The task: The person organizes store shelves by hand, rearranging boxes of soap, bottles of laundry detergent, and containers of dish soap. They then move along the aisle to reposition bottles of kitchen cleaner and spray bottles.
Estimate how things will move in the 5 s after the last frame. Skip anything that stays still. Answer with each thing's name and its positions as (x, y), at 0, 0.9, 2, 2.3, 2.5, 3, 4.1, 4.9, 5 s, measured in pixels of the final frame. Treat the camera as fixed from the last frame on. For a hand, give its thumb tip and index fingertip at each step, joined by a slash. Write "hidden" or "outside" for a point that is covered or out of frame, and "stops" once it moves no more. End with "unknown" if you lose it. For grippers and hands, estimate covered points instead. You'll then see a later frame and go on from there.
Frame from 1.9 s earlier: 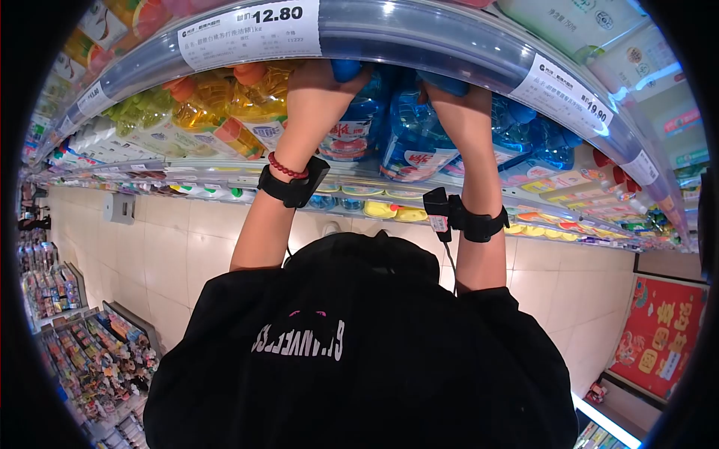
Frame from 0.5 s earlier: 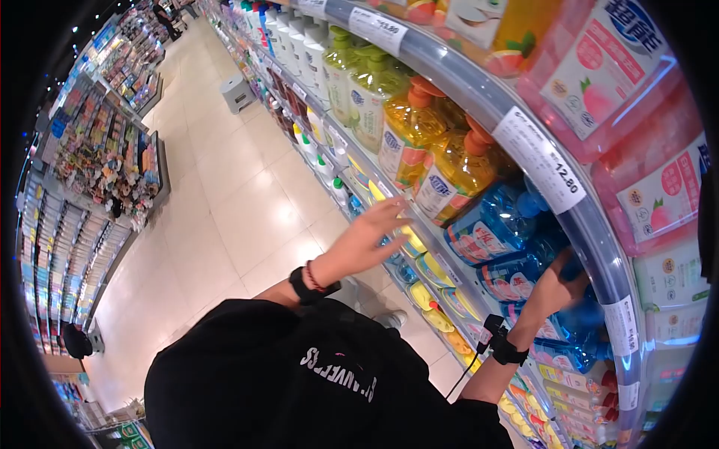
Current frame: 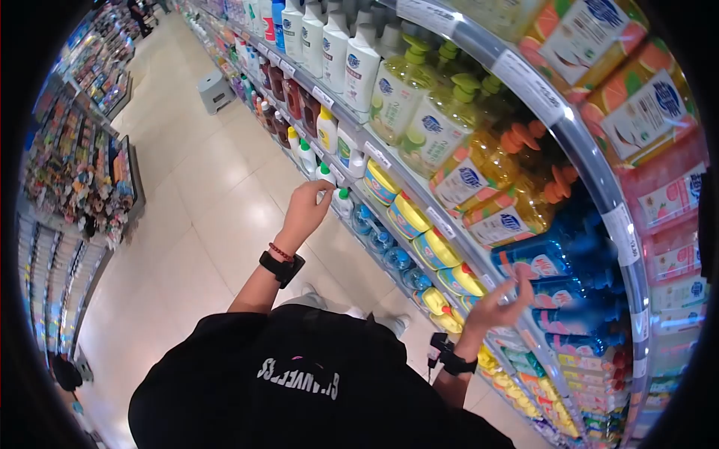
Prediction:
clear plastic price label strip: (440, 222) (377, 153) (372, 148) (372, 147) stops
left hand: (330, 192)/(332, 188) (361, 148)/(365, 145) (359, 147)/(365, 142) (359, 144)/(363, 139) (361, 137)/(365, 137) (360, 136)/(365, 138) (356, 143)/(361, 141) (363, 129)/(367, 139) (363, 130)/(368, 140)
right hand: (513, 280)/(520, 272) (390, 162)/(392, 152) (378, 158)/(379, 154) (379, 158)/(381, 154) (381, 158)/(382, 152) (382, 160)/(384, 153) (378, 161)/(380, 151) (387, 155)/(387, 148) (387, 155)/(387, 150)

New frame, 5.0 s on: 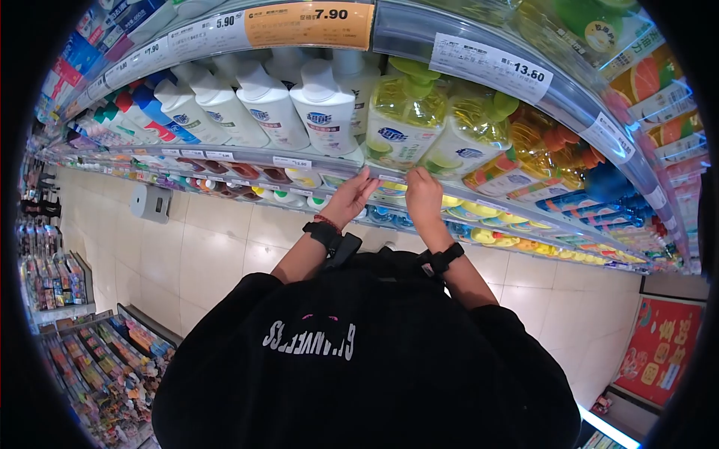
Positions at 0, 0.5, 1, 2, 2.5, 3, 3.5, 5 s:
clear plastic price label strip: (390, 177) (391, 180) (392, 176) (398, 181) (397, 181) (399, 184) (403, 188) (415, 185)
left hand: (364, 170)/(372, 174) (364, 173)/(369, 174) (366, 174)/(372, 175) (373, 179)/(379, 179) (373, 182)/(380, 180) (372, 184)/(378, 181) (379, 188)/(382, 185) (374, 176)/(379, 182)
right hand: (412, 185)/(408, 180) (410, 184)/(409, 182) (411, 181)/(412, 178) (409, 185)/(413, 186) (412, 192)/(412, 189) (411, 196)/(412, 192) (420, 201)/(421, 195) (443, 192)/(444, 188)

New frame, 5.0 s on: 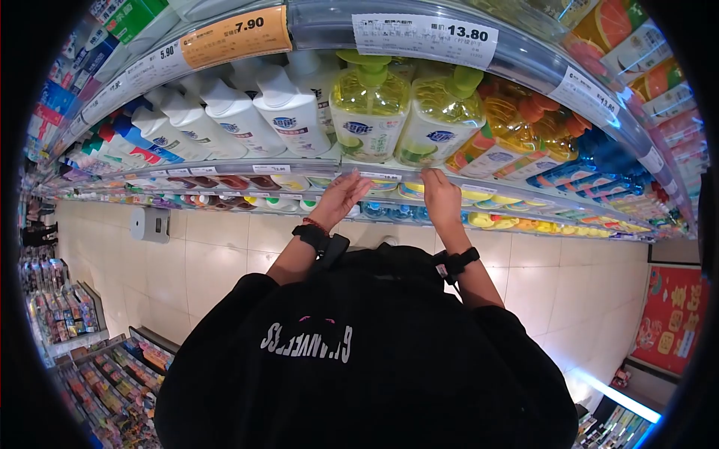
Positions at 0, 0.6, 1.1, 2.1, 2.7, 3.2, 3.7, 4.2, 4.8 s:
clear plastic price label strip: (395, 176) (395, 173) (394, 174) (404, 175) (408, 174) (428, 180) (435, 180) (428, 182) (429, 181)
left hand: (354, 172)/(359, 177) (353, 167)/(361, 174) (354, 167)/(365, 174) (370, 174)/(378, 176) (376, 174)/(383, 176) (389, 180)/(396, 177) (397, 183)/(404, 179) (388, 187)/(393, 184) (383, 179)/(388, 182)
right hand: (424, 179)/(425, 176) (422, 174)/(424, 175) (420, 176)/(424, 171) (441, 181)/(439, 174) (440, 182)/(440, 172) (472, 190)/(475, 184) (477, 191)/(480, 186) (481, 190)/(484, 184) (482, 187)/(485, 183)

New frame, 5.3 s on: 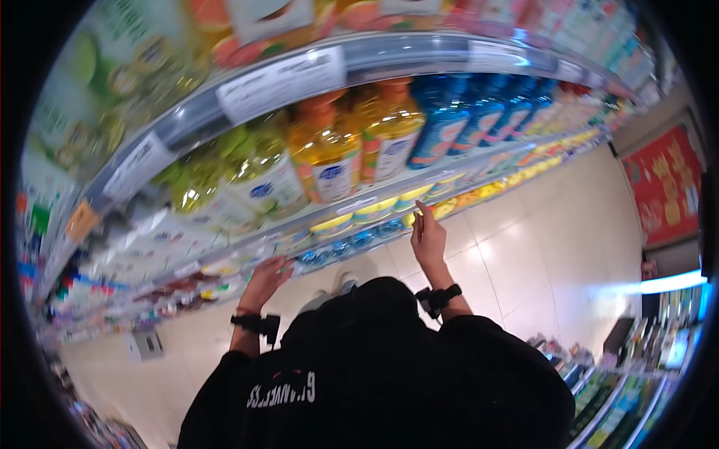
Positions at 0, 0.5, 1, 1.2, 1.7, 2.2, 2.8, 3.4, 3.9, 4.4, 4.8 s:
left hand: (283, 264)/(287, 258) (372, 281)/(369, 294) (472, 265)/(469, 271) (499, 250)/(498, 253) (553, 173)/(552, 177) (593, 134)/(593, 134) (609, 104)/(606, 92) (599, 95)/(598, 89) stops
right hand: (415, 218)/(419, 209) (482, 328)/(485, 332) (574, 319)/(570, 325) (589, 307)/(585, 311) (620, 247)/(616, 251) (624, 193)/(621, 199) (617, 132)/(616, 131) (601, 96)/(599, 90) stops

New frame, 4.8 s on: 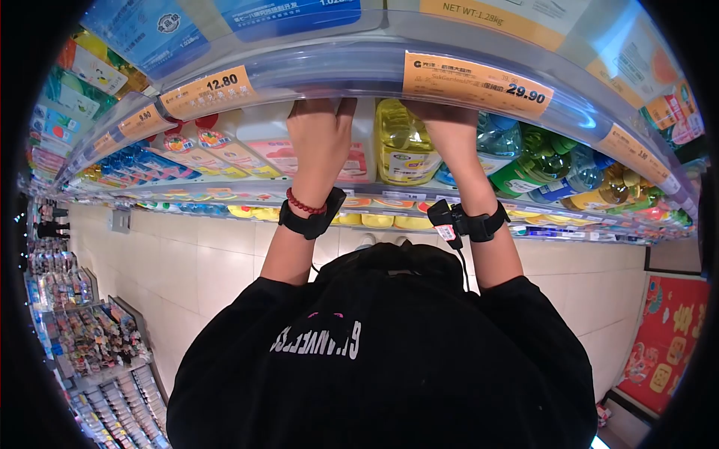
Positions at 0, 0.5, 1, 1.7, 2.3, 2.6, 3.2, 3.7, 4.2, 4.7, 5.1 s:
white pump bottle with pink label: (353, 148) (338, 150) stops
white pump bottle with pink label: (270, 148) (270, 148) (289, 152) (287, 155) (276, 152) stops
red-pump bottle with orange fruit label: (191, 153) (191, 153) (191, 153) (191, 153) (191, 153) (191, 153) (191, 153) (204, 158) (206, 159) (206, 162) (198, 155)
left hand: (349, 95)/(338, 82) (296, 124)/(254, 105) (278, 100)/(259, 94) (271, 98)/(260, 92) (214, 122)/(202, 121) (217, 109)/(212, 113) (216, 116)/(210, 116) (187, 129)/(166, 132) (179, 123)/(176, 117) (179, 128)/(176, 129) (165, 142)/(167, 134)
right hand: (397, 98)/(412, 75) (398, 101)/(418, 75) (402, 101)/(422, 75) (402, 102)/(421, 79) (408, 106)/(427, 83) (405, 104)/(433, 72) (409, 108)/(432, 83) (416, 109)/(435, 90) (410, 106)/(434, 82) (411, 109)/(432, 84) (420, 110)/(447, 85)

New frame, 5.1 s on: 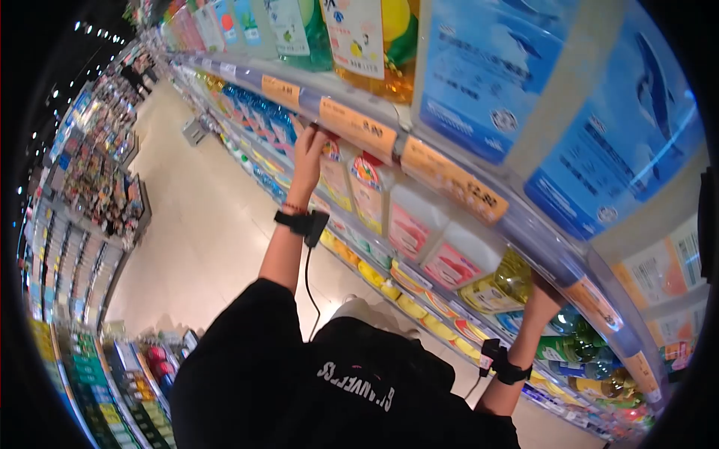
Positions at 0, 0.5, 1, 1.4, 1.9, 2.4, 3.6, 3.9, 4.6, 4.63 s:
blue dish soap pump bottle: hidden (272, 122) (272, 122) (272, 122) (272, 122) (282, 135) (272, 126) stops
left hand: (320, 133)/(324, 126) (296, 140)/(293, 136) (323, 111)/(323, 114) (324, 111)/(323, 112) (303, 116)/(301, 113) (294, 102)/(286, 94) (278, 107)/(274, 99) (296, 172)/(289, 166) (322, 187)/(311, 182) (322, 187)/(311, 182)
right hand: (529, 266)/(557, 257) (557, 278)/(576, 278) (555, 267)/(575, 268) (556, 267)/(573, 267) (557, 269)/(575, 270) (558, 268)/(575, 271) (560, 274)/(576, 276) (562, 272)/(577, 273) (561, 271)/(582, 273) (561, 271)/(583, 273)

